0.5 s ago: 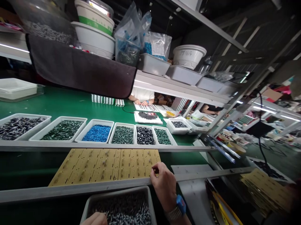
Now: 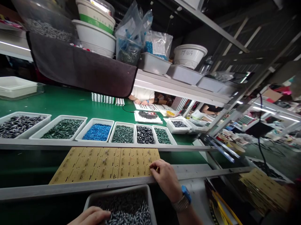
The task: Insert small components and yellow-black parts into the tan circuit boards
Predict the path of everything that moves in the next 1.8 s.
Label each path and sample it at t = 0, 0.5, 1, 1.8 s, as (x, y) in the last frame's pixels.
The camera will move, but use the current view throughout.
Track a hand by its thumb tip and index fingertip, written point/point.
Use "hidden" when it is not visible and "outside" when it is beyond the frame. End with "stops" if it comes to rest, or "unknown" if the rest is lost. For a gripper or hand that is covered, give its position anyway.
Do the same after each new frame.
right hand: (154, 169)/(150, 170) (151, 172)/(148, 169) (132, 217)/(131, 216) (136, 219)/(130, 217)

